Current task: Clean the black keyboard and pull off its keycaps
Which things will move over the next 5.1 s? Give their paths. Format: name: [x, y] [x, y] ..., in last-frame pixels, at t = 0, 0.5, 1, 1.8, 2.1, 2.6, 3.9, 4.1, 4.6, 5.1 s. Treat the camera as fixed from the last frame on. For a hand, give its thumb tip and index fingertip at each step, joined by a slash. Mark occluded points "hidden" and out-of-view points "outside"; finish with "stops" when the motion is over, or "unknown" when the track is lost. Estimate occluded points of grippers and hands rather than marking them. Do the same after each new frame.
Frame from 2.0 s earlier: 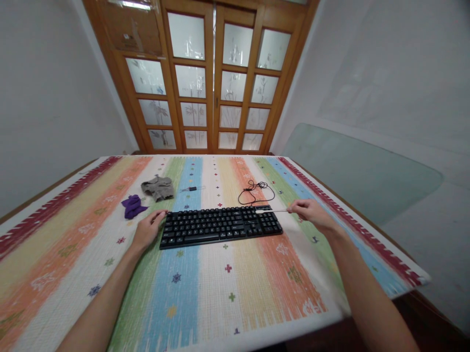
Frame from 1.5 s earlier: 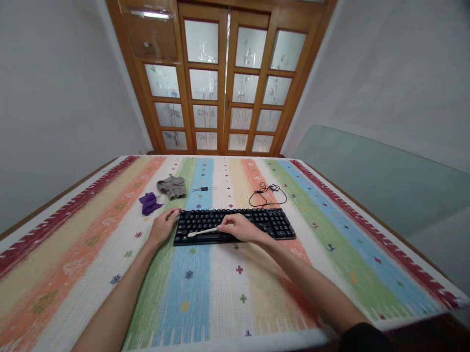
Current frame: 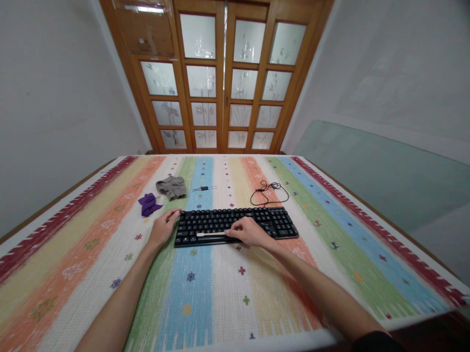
thin white brush: [215, 234] [228, 233] [240, 232] [262, 230] [268, 231] [278, 229] [307, 229] [310, 228] [313, 227] [318, 225]
right hand: [227, 232]/[230, 239] [240, 231]/[244, 239] [251, 230]/[259, 239] [272, 228]/[281, 237] [278, 228]/[288, 237] [290, 227]/[298, 236] [317, 226]/[326, 237] [321, 226]/[331, 236] [325, 225]/[335, 235] [330, 224]/[338, 235]

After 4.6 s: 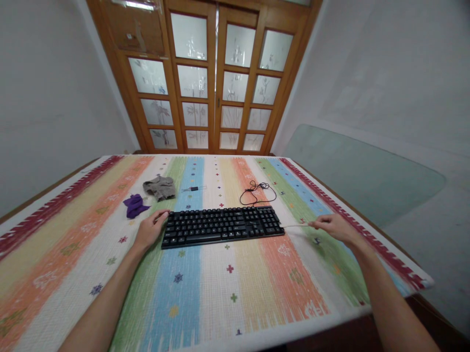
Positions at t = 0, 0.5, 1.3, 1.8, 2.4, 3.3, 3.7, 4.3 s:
thin white brush: [298, 225] [302, 222] [242, 232] [179, 240] [184, 199] [151, 209] [150, 210] [142, 218]
left hand: [168, 214]/[170, 213] [168, 214]/[170, 213] [167, 213]/[170, 214] [167, 213]/[170, 214] [166, 213]/[169, 212] [155, 208]/[154, 212] [149, 215]/[148, 219] [140, 222]/[139, 226]
right hand: [308, 222]/[317, 232] [313, 221]/[320, 231] [253, 228]/[260, 234] [190, 237]/[196, 240] [196, 202]/[196, 206] [177, 220]/[179, 227] [226, 209]/[227, 215] [276, 206]/[275, 211]

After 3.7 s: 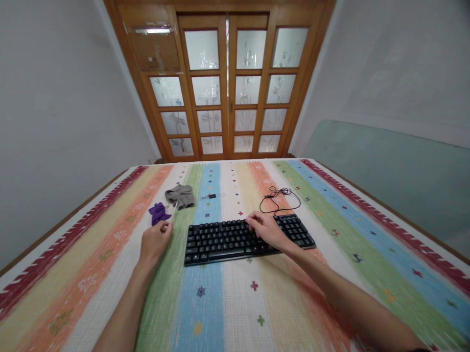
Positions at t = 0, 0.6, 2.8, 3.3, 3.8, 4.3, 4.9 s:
thin white brush: [172, 218] [166, 226] [162, 234] stops
left hand: [172, 223]/[170, 227] [164, 230]/[163, 234] unknown
right hand: [247, 219]/[248, 225] [302, 215]/[301, 220] [305, 221]/[298, 219] stops

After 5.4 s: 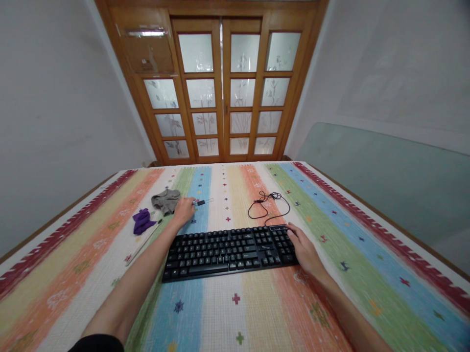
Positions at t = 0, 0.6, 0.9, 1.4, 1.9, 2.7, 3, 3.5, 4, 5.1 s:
purple cloth: [142, 221] [142, 221] [142, 221] [142, 221] [142, 221] [142, 221] [142, 221] [142, 221] [148, 213] [174, 223]
left hand: [192, 205]/[196, 202] [192, 207]/[195, 206] [190, 207]/[193, 208] [192, 208]/[192, 210] [198, 208]/[196, 207] [196, 210]/[194, 211] [195, 209]/[194, 212] [188, 217]/[187, 217] [153, 212]/[153, 211] [173, 215]/[172, 215]

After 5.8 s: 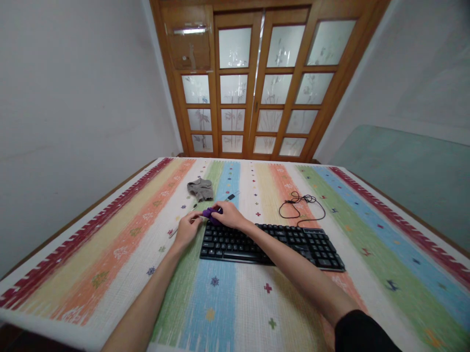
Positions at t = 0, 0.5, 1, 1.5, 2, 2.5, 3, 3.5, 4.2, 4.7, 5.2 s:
purple cloth: [211, 213] [210, 222] [212, 218] [217, 221] [216, 218] [223, 217] [223, 218] [227, 219] [232, 216] [231, 219] [238, 220]
right hand: [213, 213]/[211, 212] [207, 223]/[209, 222] [211, 216]/[214, 219] [220, 221]/[221, 221] [221, 219]/[222, 221] [224, 218]/[222, 218] [224, 222]/[224, 223] [228, 222]/[228, 222] [230, 218]/[233, 220] [231, 223]/[233, 224] [236, 220]/[241, 224]

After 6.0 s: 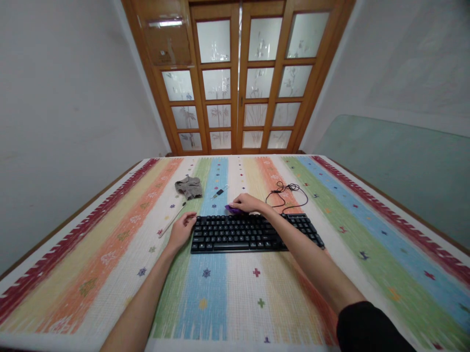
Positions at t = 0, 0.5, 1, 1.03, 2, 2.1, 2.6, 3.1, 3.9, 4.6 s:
purple cloth: [233, 210] [231, 212] [235, 213] [235, 213] [227, 214] [225, 214] [242, 211] [243, 211] [248, 208] [252, 211]
right hand: [229, 208]/[236, 214] [232, 216]/[234, 218] [236, 214]/[238, 218] [237, 216]/[238, 218] [228, 217]/[231, 218] [227, 216]/[230, 217] [241, 211]/[247, 215] [244, 210]/[248, 214] [250, 211]/[254, 214] [254, 213]/[257, 216]

